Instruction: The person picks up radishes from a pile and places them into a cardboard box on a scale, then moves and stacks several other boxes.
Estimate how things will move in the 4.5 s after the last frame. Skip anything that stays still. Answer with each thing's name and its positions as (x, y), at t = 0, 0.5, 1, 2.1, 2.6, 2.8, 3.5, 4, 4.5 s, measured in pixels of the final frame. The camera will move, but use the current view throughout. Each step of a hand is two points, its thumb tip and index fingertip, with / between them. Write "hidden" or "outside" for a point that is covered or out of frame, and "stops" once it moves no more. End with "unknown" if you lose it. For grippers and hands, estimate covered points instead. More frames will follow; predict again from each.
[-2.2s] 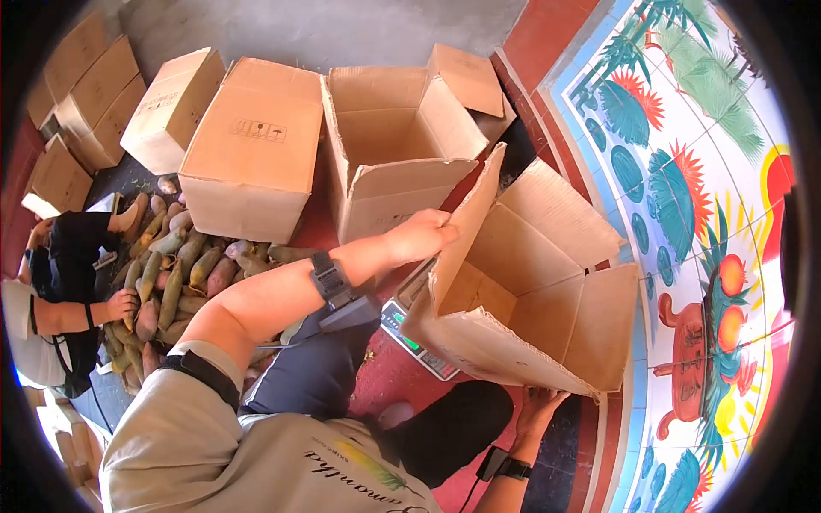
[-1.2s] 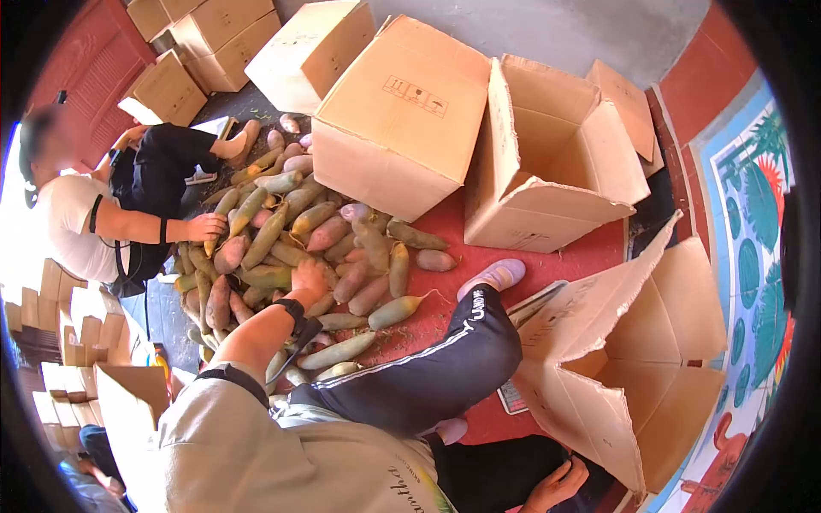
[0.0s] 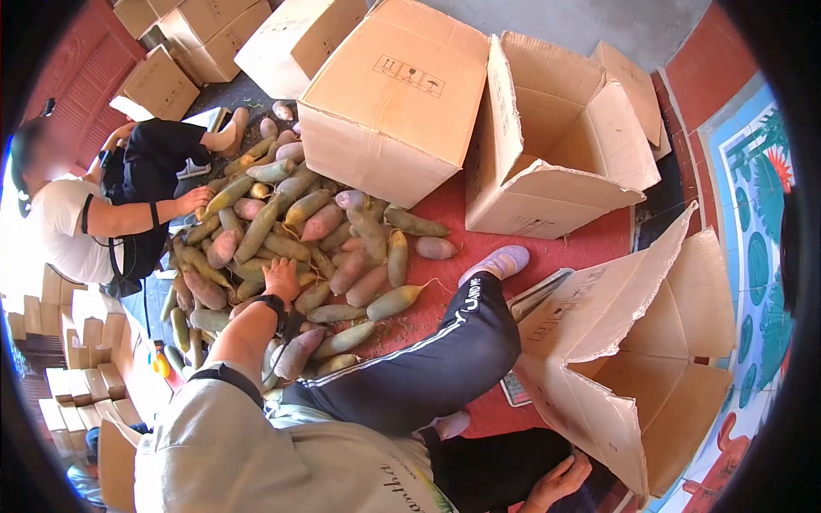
open cardboard box with torn flaps: (618, 359) (618, 359) (618, 359) (618, 359) (618, 359) (618, 359) (639, 353) (635, 361) (634, 361)
long green radish: (259, 228) (259, 228) (259, 230) (528, 473) (592, 483) (667, 438) hidden hidden hidden
left hand: (294, 283)/(292, 258) (270, 246)/(260, 222) (273, 257)/(261, 237) (494, 411)/(551, 418) (551, 426)/(608, 441) (567, 404)/(626, 381) (568, 385)/(597, 366) (566, 382)/(584, 371) (565, 380)/(585, 369)
right hand: (573, 458)/(577, 451) (574, 453)/(578, 448) (572, 451)/(578, 445) outside outside/(614, 503) outside/(654, 507) (664, 449)/(659, 444) (657, 446)/(650, 452) (658, 444)/(651, 450)

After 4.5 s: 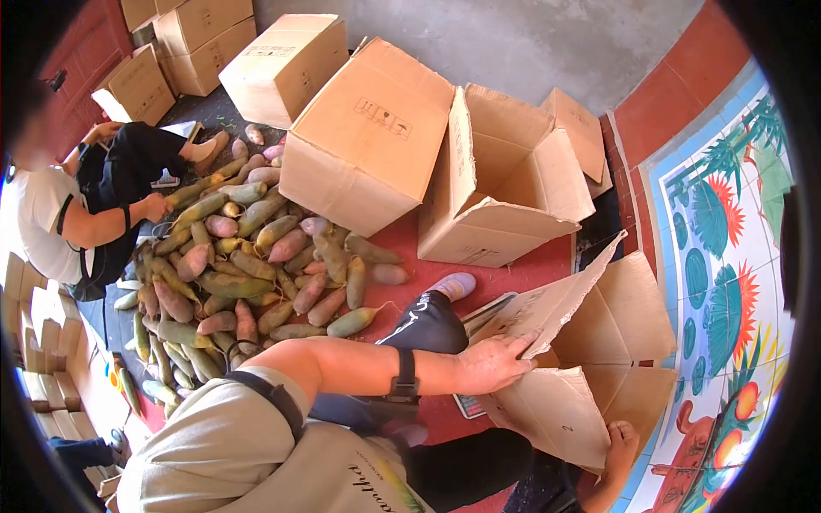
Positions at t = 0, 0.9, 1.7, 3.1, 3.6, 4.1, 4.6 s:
thick yellowish-green radish: (331, 256) (331, 256) (331, 256) (331, 256) (331, 256) (331, 256) (329, 280)
left hand: (516, 373)/(532, 362) (502, 353)/(524, 340) (288, 335)/(283, 333) (280, 320)/(273, 306) (298, 269)/(293, 245) (323, 257)/(322, 232) (317, 293)/(314, 270)
right hand: (612, 426)/(607, 432) (625, 431)/(615, 435) (525, 438)/(530, 433) stops

